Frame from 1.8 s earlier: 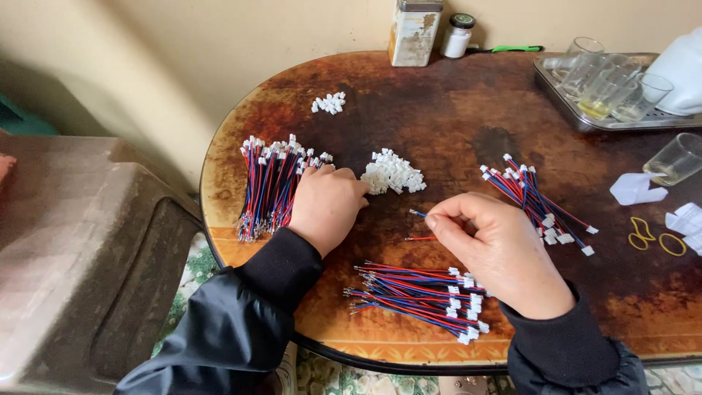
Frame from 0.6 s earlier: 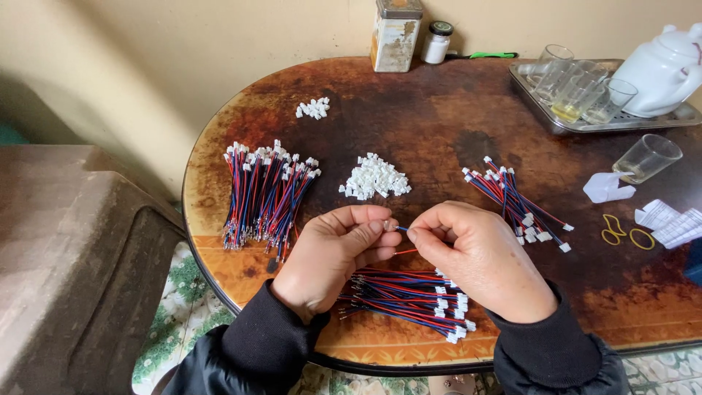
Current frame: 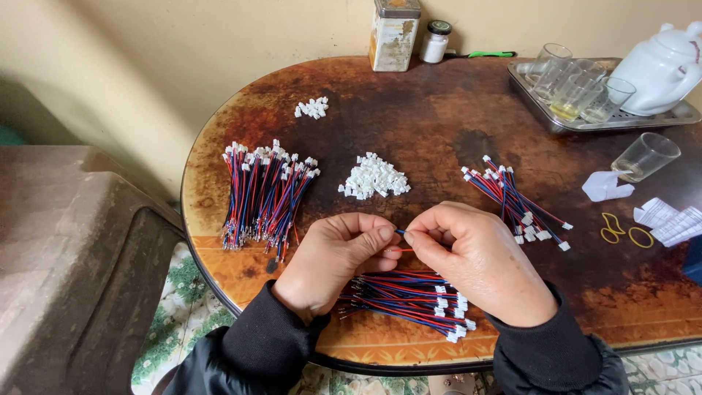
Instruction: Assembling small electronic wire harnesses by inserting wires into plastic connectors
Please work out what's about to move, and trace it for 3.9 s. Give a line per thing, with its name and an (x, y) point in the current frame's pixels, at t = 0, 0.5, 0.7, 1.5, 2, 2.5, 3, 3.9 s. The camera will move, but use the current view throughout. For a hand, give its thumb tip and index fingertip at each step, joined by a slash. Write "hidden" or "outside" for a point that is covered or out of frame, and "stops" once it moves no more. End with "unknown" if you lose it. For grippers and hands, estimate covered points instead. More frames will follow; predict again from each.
left hand: (389, 232)/(393, 233) (388, 229)/(392, 237) (391, 231)/(393, 238) (378, 227)/(383, 216) (377, 228)/(386, 216) (385, 231)/(391, 226) (376, 228)/(380, 216) (380, 231)/(382, 216)

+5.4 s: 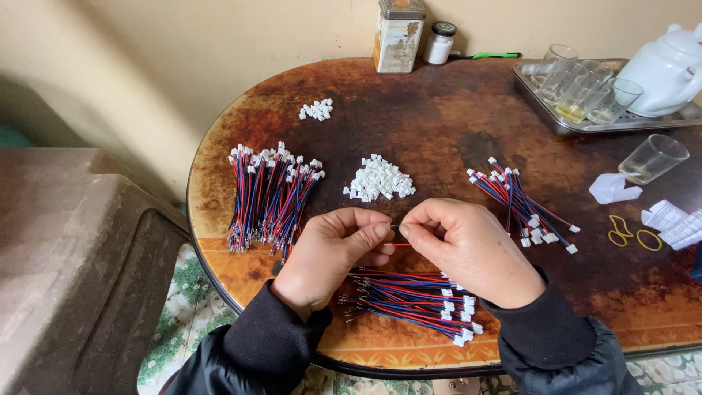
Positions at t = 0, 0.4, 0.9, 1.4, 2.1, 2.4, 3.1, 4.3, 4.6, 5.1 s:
left hand: (385, 229)/(388, 226) (383, 225)/(392, 230) (384, 226)/(390, 225) (385, 230)/(389, 226) (380, 225)/(385, 224) (381, 226)/(386, 225) (379, 225)/(382, 223) (371, 224)/(379, 224) stops

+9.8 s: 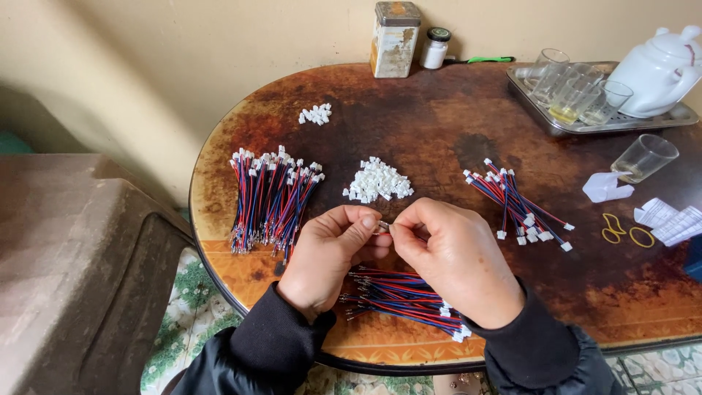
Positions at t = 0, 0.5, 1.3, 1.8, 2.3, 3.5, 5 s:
left hand: (375, 217)/(382, 219) (374, 216)/(383, 220) (376, 218)/(385, 220) (376, 218)/(384, 221) (379, 221)/(386, 224) (368, 215)/(375, 214) (368, 217)/(367, 210)
right hand: (400, 228)/(398, 234) (398, 232)/(399, 236) (402, 231)/(401, 235) (403, 230)/(401, 237) (403, 231)/(401, 239) (386, 236)/(386, 230) (389, 229)/(399, 235)

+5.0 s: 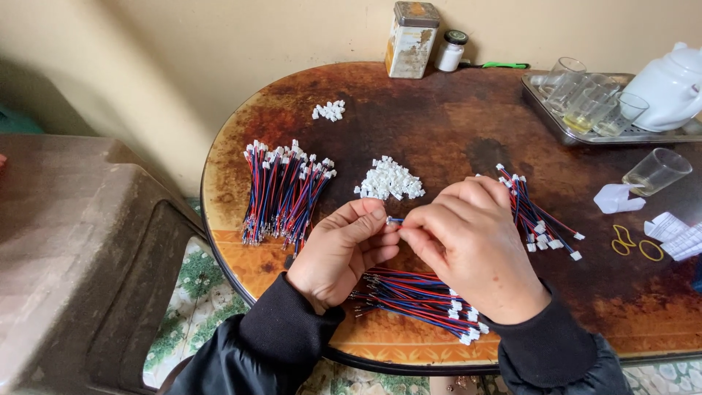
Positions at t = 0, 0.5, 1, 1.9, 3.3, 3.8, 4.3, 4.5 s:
red, blue and black wire harness: (401, 222) (402, 221) (402, 221) (489, 196) stops
small white plastic connector: (388, 221) (390, 221) (391, 220) (459, 189) stops
red, blue and black wire harness: hidden hidden hidden hidden (440, 234) (420, 197) (426, 209) (407, 226)
left hand: (380, 216)/(379, 208) (382, 216)/(381, 208) (381, 215)/(380, 208) (421, 262)/(418, 244) (446, 241)/(439, 252) (371, 211)/(378, 217) (377, 215)/(384, 221) (398, 227)/(403, 230)
right hand: (404, 228)/(415, 235) (417, 218)/(420, 237) (418, 211)/(418, 239) (469, 198)/(468, 189) (445, 237)/(444, 235) (453, 229)/(444, 222) (465, 234)/(450, 230) (419, 226)/(411, 217)

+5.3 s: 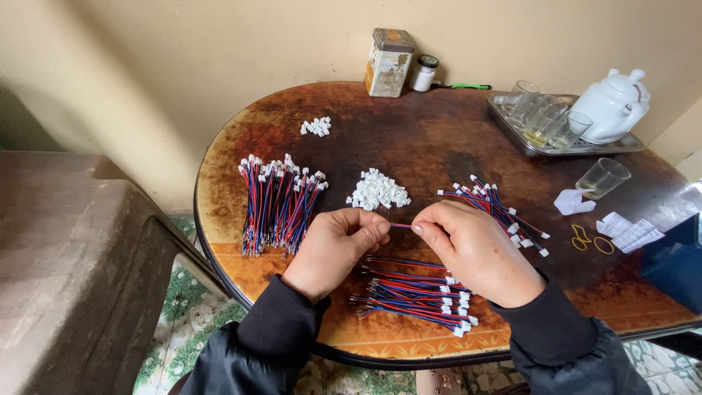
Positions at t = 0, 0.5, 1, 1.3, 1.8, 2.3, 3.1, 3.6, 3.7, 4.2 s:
red, blue and black wire harness: (408, 226) (405, 219) (399, 219) (401, 216) (408, 226) (406, 231) (402, 233) (410, 238) (429, 230) (456, 219)
left hand: (389, 226)/(390, 229) (393, 225)/(391, 224) (392, 217)/(394, 223) (393, 217)/(393, 222) (393, 220)/(396, 224) (389, 218)/(396, 222) (385, 222)/(388, 225) (382, 224)/(387, 224) (356, 209)/(359, 198) (383, 215)/(385, 210)
right hand: (420, 222)/(413, 227) (416, 218)/(409, 222) (409, 220)/(401, 225) (412, 214)/(405, 225) (414, 226)/(406, 215) (409, 223)/(400, 228) (406, 228)/(398, 228) (412, 234)/(405, 234) (436, 225)/(426, 227) (461, 214)/(453, 217)

